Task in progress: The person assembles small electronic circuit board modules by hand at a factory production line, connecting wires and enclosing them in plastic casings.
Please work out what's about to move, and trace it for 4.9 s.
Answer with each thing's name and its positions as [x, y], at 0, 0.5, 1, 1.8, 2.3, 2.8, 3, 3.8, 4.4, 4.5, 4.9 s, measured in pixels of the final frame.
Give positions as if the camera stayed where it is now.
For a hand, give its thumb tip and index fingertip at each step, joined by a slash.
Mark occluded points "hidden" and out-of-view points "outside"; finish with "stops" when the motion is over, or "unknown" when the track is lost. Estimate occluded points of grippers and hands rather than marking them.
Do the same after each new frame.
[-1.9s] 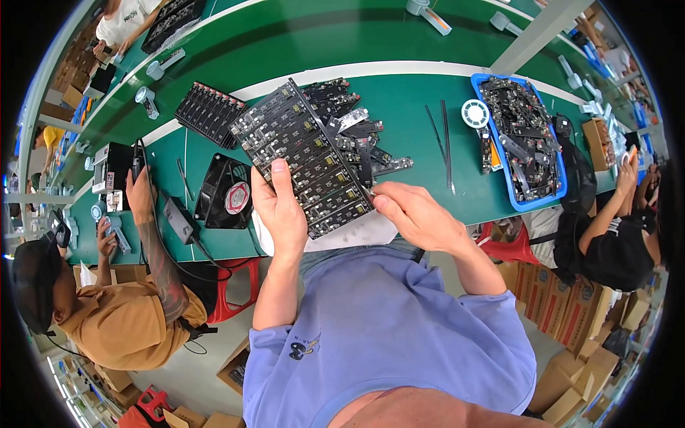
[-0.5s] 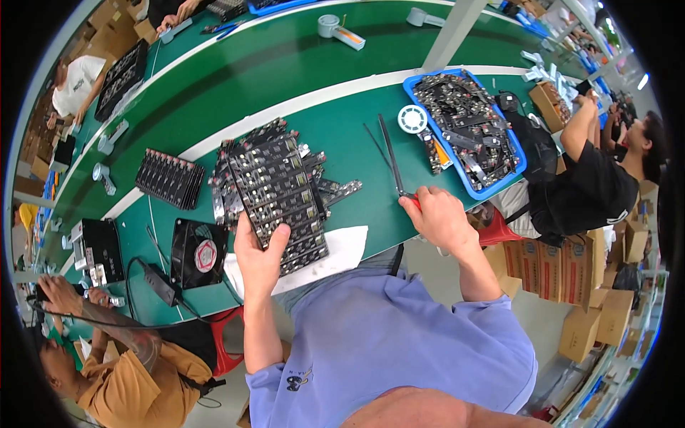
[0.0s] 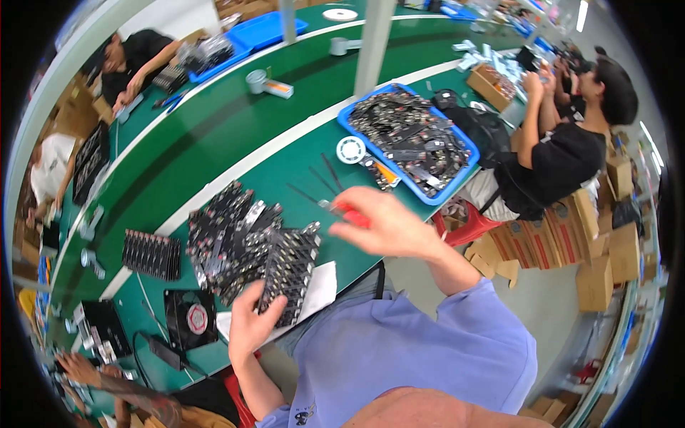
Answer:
black circuit board panel: [289, 270] [282, 273] [304, 302] [328, 330] [308, 295] [279, 284] [279, 286] [296, 281] [270, 269] stops
red-handled cutters: [349, 215] [344, 206] [338, 238] [328, 290] [320, 252] [305, 260] [302, 265] [317, 243] [306, 258] [307, 263] [317, 273]
left hand: [284, 301]/[278, 290] [249, 304]/[243, 283] [280, 297]/[282, 294] [290, 301]/[299, 301] [232, 242]/[212, 225] [244, 268]/[243, 267] [245, 269]/[243, 268] [213, 231]/[202, 232] [250, 264]/[256, 266] stops
right hand: [338, 234]/[339, 211] [321, 235]/[322, 221] [302, 279]/[301, 271] [304, 284]/[327, 291] [302, 233]/[326, 258] [291, 244]/[305, 261] [291, 257]/[308, 267] [303, 217]/[308, 246] [293, 240]/[299, 256] [293, 250]/[303, 264] [296, 252]/[307, 274]

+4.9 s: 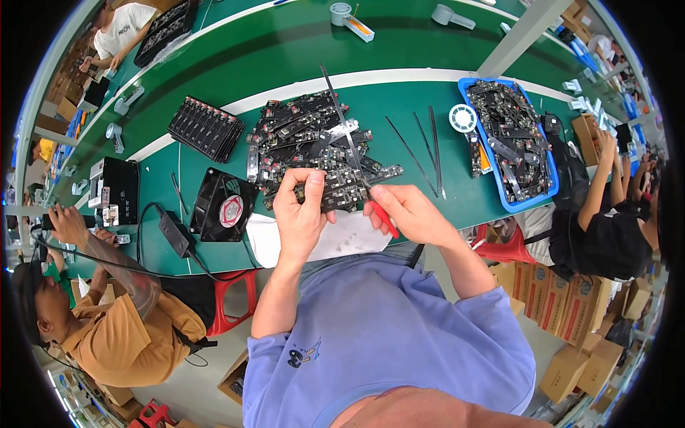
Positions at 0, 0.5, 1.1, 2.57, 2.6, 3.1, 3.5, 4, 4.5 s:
red-handled cutters: [383, 217] [425, 190] [433, 156] [439, 147] [435, 148] [369, 204] [381, 199] [397, 168] [290, 178]
bunch of thin black strips: [428, 150] [428, 150] [428, 150] [434, 135] [427, 135] [225, 211] [194, 179] [243, 188] [232, 216]
left hand: [319, 174]/[324, 179] [308, 137]/[303, 130] [318, 163]/[315, 148] [353, 211]/[353, 194] [354, 214]/[354, 196] [283, 199]/[306, 188] [216, 181]/[239, 162] [257, 181]/[279, 167] [297, 220]/[315, 207]
right hand: [375, 187]/[370, 213] [422, 193]/[431, 207] [420, 172]/[442, 158] [434, 164]/[442, 152] [428, 168]/[436, 156] [352, 223]/[354, 206] [359, 215]/[362, 205] [402, 147]/[383, 159] [327, 166]/[319, 127]

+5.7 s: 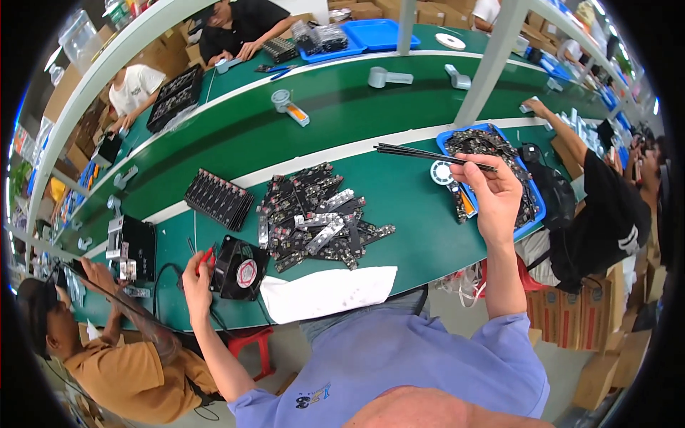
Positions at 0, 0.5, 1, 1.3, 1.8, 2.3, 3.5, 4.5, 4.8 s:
bunch of thin black strips: [432, 155] [437, 152] [507, 77] hidden hidden hidden hidden hidden hidden
light blue handheld fan casing: [458, 77] [458, 77] [458, 77] [458, 77] [458, 77] [458, 77] [435, 77] [323, 221] [335, 270]
left hand: [202, 261]/[201, 251] [201, 265]/[201, 254] [289, 295]/[290, 290] [334, 291]/[338, 284] [336, 293]/[335, 282] [336, 295]/[334, 281] [333, 300]/[331, 285] [353, 259]/[315, 226] [328, 291]/[313, 262]
right hand: [469, 165]/[464, 155] [457, 168]/[454, 156] [518, 93]/[518, 77] unknown

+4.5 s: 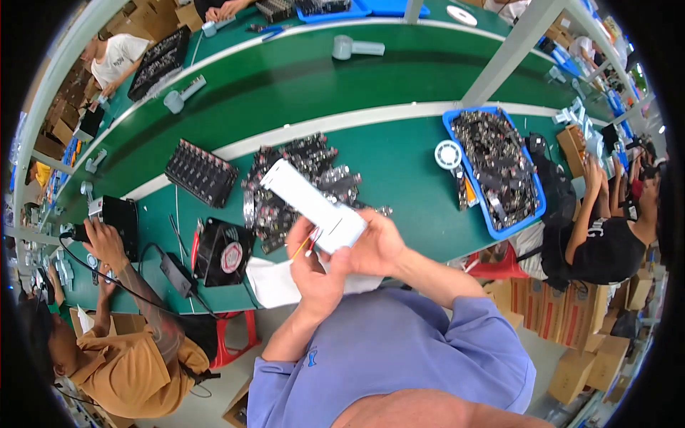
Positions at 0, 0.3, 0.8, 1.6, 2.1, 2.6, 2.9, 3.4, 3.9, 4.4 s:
light blue handheld fan casing: [316, 208] [325, 258] [337, 268] [340, 264] [338, 265] [331, 272] [333, 269] [339, 266] stops
small black circuit board: hidden [362, 211] [373, 211] [396, 208] [365, 253] [358, 259] [356, 264] stops
left hand: [346, 251]/[306, 211] [318, 280]/[303, 249] [330, 287]/[328, 267] [330, 271]/[330, 264] [333, 270]/[331, 262] [337, 269]/[335, 261] stops
right hand: [359, 205]/[318, 216] [365, 229]/[361, 222] [369, 216]/[368, 202] [417, 202]/[416, 199] [361, 252]/[351, 237] [350, 261]/[346, 248] [347, 265]/[343, 251] stops

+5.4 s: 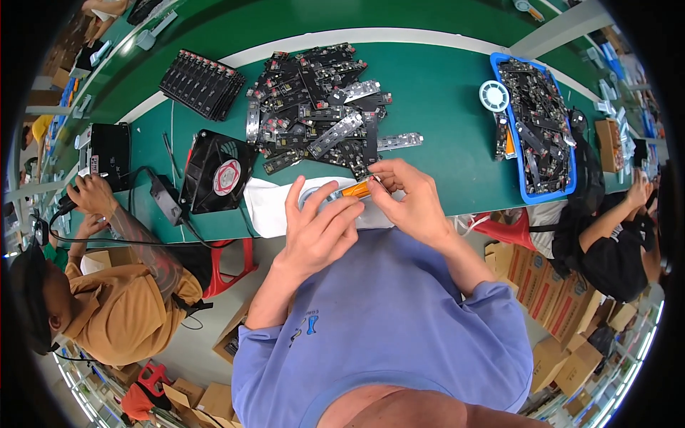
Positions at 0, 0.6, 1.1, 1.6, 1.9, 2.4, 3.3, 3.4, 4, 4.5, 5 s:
small black circuit board: [378, 182] [374, 199] [371, 201] [371, 199] [370, 199] [367, 196] [375, 206] [373, 204] [363, 191] [383, 185] [349, 191]
left hand: [350, 213]/[354, 204] [348, 204]/[349, 196] [352, 205]/[349, 198] [350, 202]/[351, 196] [352, 204]/[352, 196] [355, 201]/[351, 194] [355, 205]/[354, 198] [355, 206]/[354, 198] [345, 205]/[345, 194] [335, 209]/[341, 198] [336, 209]/[333, 195]
right hand: [369, 186]/[370, 176] [368, 203]/[361, 188] [365, 207]/[360, 192] [365, 205]/[362, 190] [366, 205]/[362, 190] [365, 200]/[364, 186] [366, 204]/[364, 191] [366, 206]/[362, 194] [380, 203]/[374, 187] [378, 190]/[376, 175] [365, 202]/[359, 185]

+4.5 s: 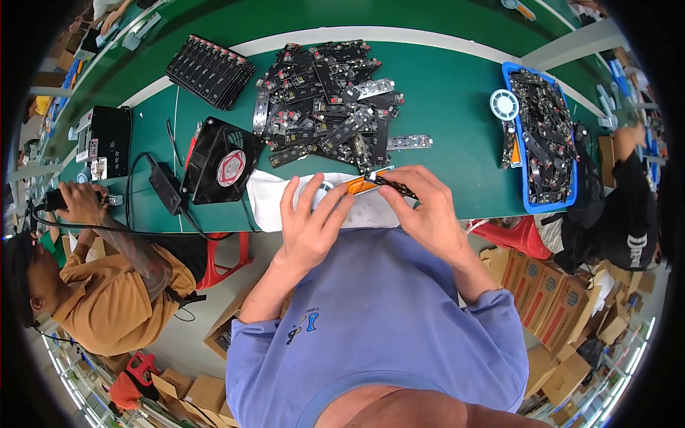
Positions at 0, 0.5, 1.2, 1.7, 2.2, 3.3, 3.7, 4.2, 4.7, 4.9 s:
light blue handheld fan casing: [352, 187] [344, 193] [345, 189] [351, 191] [339, 183] outside stops
light blue handheld fan casing: [518, 7] [518, 7] [518, 7] [518, 7] [518, 7] [518, 7] outside [475, 12] [367, 193] [365, 195]
small black circuit board: [393, 185] [358, 189] [362, 188] [358, 191] [347, 183] outside stops
left hand: [340, 207]/[347, 196] [341, 206]/[340, 192] [343, 204]/[345, 189] [342, 204]/[343, 191] [332, 202]/[334, 187] [347, 229]/[351, 217] [345, 230]/[348, 218] [363, 216]/[355, 194] [348, 212]/[324, 171] [343, 215]/[327, 176]
right hand: [386, 190]/[385, 176] [372, 201]/[368, 184] [366, 202]/[356, 187] [371, 202]/[364, 181] [375, 192]/[354, 173] outside outside [445, 30]/[466, 27] [357, 101]/[368, 97] [320, 84]/[340, 70]

